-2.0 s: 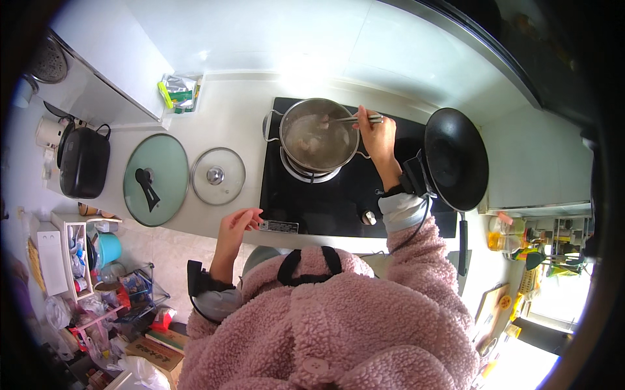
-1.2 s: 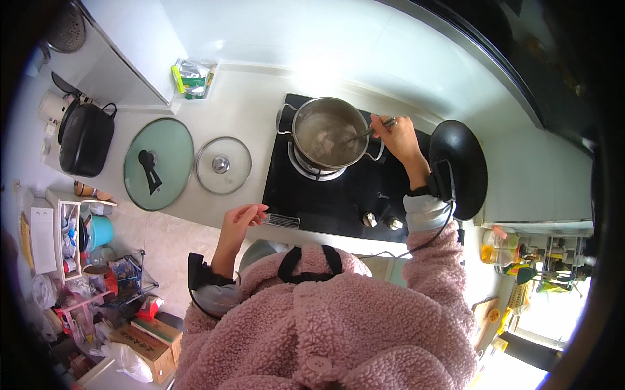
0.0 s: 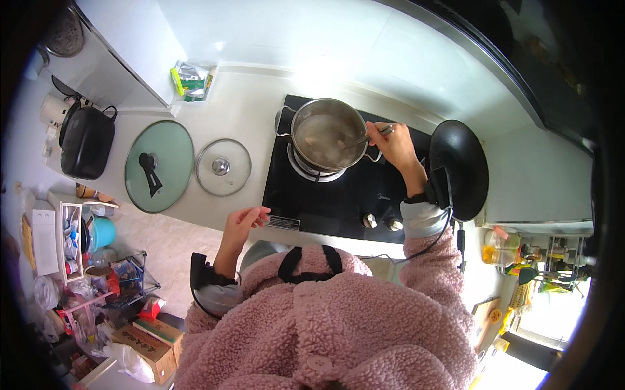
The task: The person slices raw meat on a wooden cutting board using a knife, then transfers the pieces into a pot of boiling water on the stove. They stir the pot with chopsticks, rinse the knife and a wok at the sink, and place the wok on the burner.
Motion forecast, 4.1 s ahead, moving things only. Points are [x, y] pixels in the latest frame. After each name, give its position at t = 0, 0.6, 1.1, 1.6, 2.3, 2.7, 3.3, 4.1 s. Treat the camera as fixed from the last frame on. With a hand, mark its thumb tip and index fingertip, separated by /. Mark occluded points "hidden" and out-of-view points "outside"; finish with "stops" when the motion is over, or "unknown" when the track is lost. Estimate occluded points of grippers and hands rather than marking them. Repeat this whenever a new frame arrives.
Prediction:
pair of metal chopsticks: [367, 137] [339, 126] [368, 137] [340, 137] [365, 132] [341, 135] [366, 120] [333, 123]
right hand: [368, 125]/[371, 135] [345, 114]/[344, 122] [374, 119]/[375, 131] [341, 126]/[341, 134] [364, 120]/[366, 128] [343, 121]/[344, 133] [366, 111]/[369, 119] [337, 121]/[338, 121]

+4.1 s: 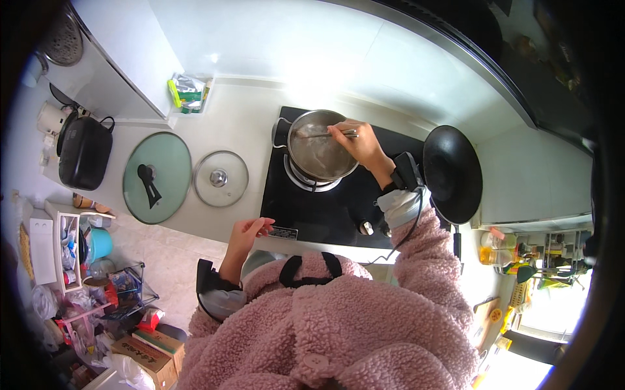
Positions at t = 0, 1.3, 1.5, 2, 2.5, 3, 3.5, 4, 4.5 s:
pair of metal chopsticks: [328, 135] [360, 137] [341, 142] [343, 132] [346, 137] [336, 139] [363, 141] [352, 133] [343, 139]
right hand: [332, 133]/[333, 132] [357, 128]/[362, 140] [343, 128]/[346, 144] [353, 123]/[353, 131] [353, 125]/[349, 135] [346, 124]/[343, 134] [360, 130]/[365, 139] [360, 119]/[358, 129] [352, 125]/[349, 134]

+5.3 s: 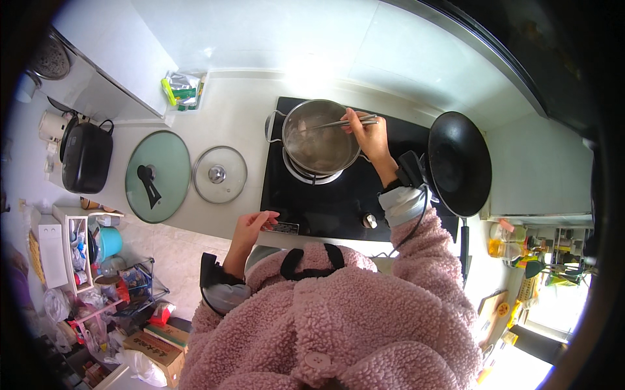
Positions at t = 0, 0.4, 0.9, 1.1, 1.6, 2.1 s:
pair of metal chopsticks: [344, 122] [340, 138] [351, 112] [330, 129] [336, 117] [344, 142]
right hand: [348, 109]/[345, 119] [343, 121]/[343, 134] [351, 104]/[353, 111] [333, 119]/[335, 127] [340, 109]/[342, 115] [342, 123]/[346, 136]

